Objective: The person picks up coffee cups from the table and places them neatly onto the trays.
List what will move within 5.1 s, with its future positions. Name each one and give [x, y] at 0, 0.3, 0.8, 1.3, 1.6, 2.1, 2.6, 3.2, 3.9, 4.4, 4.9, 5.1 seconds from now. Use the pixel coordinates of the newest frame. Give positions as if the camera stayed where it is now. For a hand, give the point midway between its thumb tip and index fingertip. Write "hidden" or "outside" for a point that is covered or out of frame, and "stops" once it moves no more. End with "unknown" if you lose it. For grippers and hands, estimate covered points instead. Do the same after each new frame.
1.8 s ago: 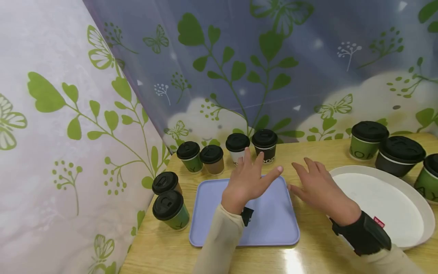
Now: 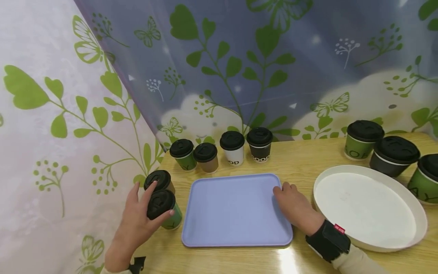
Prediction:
green paper coffee cup with black lid: [166, 209] [166, 209] [168, 208] [168, 208] [167, 206] [167, 205] [169, 203] [174, 201] [178, 199] [182, 196] [185, 196] [187, 195]
left hand: [167, 193] [171, 195] [175, 195] [175, 194] [173, 192] [173, 190] [176, 187] [178, 185] [184, 183] [188, 182] [192, 181] [193, 181]

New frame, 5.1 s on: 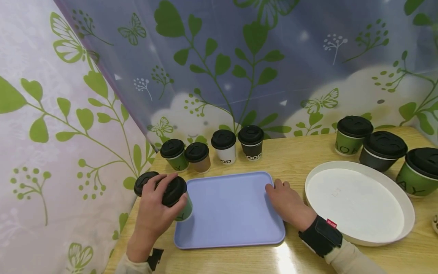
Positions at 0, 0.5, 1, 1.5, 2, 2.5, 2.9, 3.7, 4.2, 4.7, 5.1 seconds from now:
green paper coffee cup with black lid: [177, 197] [180, 196] [185, 194] [188, 193] [192, 192] [193, 192] [191, 194] [186, 197] [185, 196] [189, 193] [189, 190]
left hand: [184, 182] [187, 181] [192, 180] [195, 179] [198, 177] [200, 178] [198, 180] [192, 183] [192, 181] [196, 179] [196, 176]

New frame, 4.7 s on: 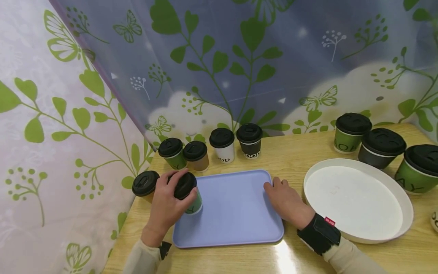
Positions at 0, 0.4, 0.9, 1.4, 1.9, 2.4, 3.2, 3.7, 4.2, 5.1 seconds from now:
green paper coffee cup with black lid: [188, 193] [187, 190] [187, 187] [187, 184] [186, 182] [187, 181] stops

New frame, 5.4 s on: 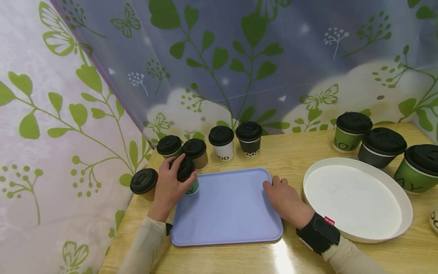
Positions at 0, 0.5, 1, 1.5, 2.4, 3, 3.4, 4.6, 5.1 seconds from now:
left hand: [192, 163] [189, 162] [165, 164] [151, 170] [153, 176] stops

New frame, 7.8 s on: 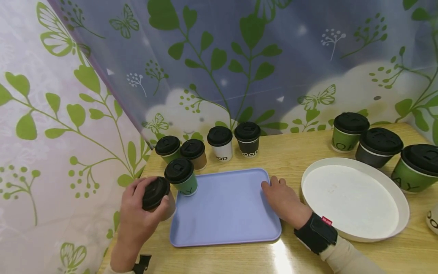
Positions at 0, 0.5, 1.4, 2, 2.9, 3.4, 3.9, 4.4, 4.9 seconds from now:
brown paper coffee cup with black lid: [159, 198] [167, 201] [170, 203] [173, 205] [176, 206] [178, 207] [180, 211] stops
left hand: [165, 185] [172, 189] [176, 190] [178, 191] [182, 192] [183, 195] [185, 199] stops

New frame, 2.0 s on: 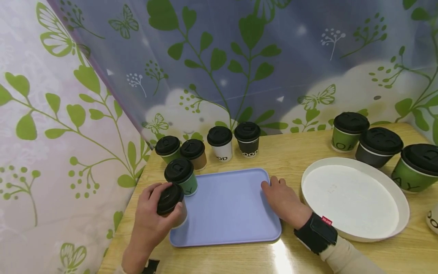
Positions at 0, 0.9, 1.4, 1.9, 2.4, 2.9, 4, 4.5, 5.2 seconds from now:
brown paper coffee cup with black lid: [172, 205] [176, 206] [178, 207] [180, 212] stops
left hand: [178, 191] [182, 192] [183, 195] [185, 199] [184, 200] [184, 200] [171, 176] [164, 149] [169, 133]

